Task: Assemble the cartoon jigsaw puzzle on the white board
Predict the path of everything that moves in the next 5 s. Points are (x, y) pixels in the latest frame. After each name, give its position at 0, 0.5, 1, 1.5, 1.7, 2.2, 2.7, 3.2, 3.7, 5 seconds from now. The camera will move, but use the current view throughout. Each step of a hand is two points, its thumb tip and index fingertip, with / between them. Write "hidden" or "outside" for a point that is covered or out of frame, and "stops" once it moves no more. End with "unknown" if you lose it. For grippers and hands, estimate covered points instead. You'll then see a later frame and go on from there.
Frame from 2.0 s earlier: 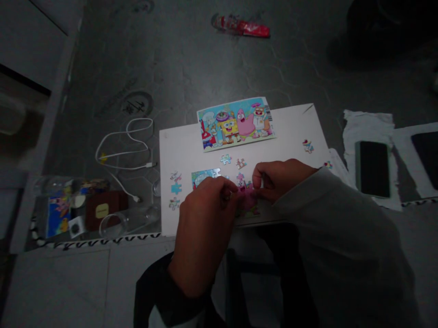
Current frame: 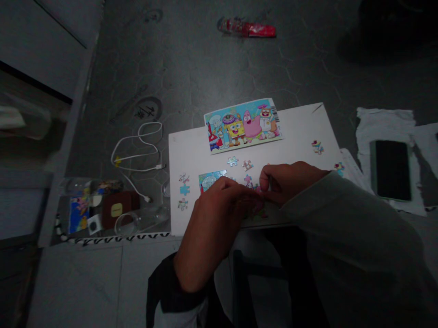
pink jigsaw puzzle piece: (259, 191) (257, 192) (255, 197) (253, 194) (254, 194) (274, 198) (275, 195) (258, 197) (266, 204) (264, 205)
left hand: (251, 202)/(260, 200) (251, 206)/(259, 205) (245, 204)/(255, 195) (247, 202)/(248, 198) (246, 203)/(247, 199) (237, 198)/(251, 198) (241, 202)/(246, 200) (236, 205)/(245, 207) (246, 206)/(246, 204) (247, 205)/(247, 203)
right hand: (264, 195)/(264, 191) (265, 194)/(265, 191) (261, 200)/(260, 195) (253, 203)/(256, 202) (256, 199)/(260, 199) (276, 197)/(278, 197) (276, 204)/(282, 202) (265, 209)/(263, 202) (275, 210)/(269, 204) (272, 212)/(268, 204)

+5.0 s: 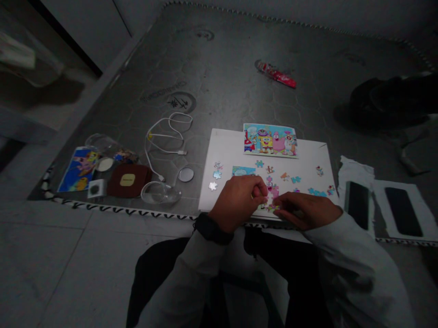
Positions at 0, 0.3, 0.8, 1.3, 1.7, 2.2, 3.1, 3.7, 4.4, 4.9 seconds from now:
pink jigsaw puzzle piece: (273, 204) (273, 204) (277, 204) (277, 206) (277, 206) (277, 205) (275, 203) (276, 202) (279, 198) (286, 196)
left hand: (264, 199)/(265, 197) (264, 199)/(264, 197) (273, 203)/(265, 196) (271, 206)/(265, 198) stops
right hand: (279, 210)/(276, 204) (277, 209)/(273, 203) (280, 208)/(279, 203) (283, 209)/(281, 206) (281, 208)/(281, 204) (282, 202)/(286, 203) (279, 201)/(283, 205) (278, 199)/(284, 207) (277, 194)/(290, 209) (286, 197)/(290, 193)

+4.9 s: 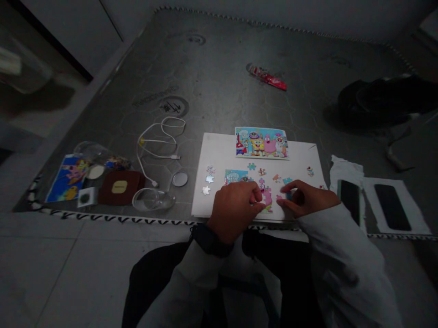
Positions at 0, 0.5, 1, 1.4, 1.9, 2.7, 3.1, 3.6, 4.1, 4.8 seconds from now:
pink jigsaw puzzle piece: (279, 198) (278, 200) (270, 193) (269, 195) (261, 197) stops
left hand: (262, 206)/(258, 202) (265, 194)/(256, 194) (266, 197)/(266, 196) (264, 193)/(263, 194) (254, 195)/(254, 194) (253, 194)/(252, 193) (214, 174)/(211, 174) (203, 189)/(199, 187) (206, 192)/(200, 191) (205, 195)/(204, 192)
right hand: (279, 198)/(283, 195) (280, 199)/(279, 196) (271, 191)/(277, 188) (267, 192)/(270, 196) (262, 196)/(268, 199) (276, 188)/(288, 195) unknown

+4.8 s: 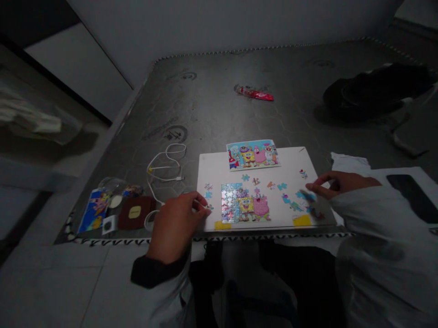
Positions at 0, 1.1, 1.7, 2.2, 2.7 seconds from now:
left hand: (205, 210)/(205, 208) (208, 189)/(208, 184) (208, 186)/(210, 182) (205, 187)/(208, 182) (211, 185)/(214, 179)
right hand: (305, 185)/(319, 188) (296, 185)/(310, 187) (315, 177)/(327, 181) (312, 172)/(319, 173) (313, 181)/(324, 183)

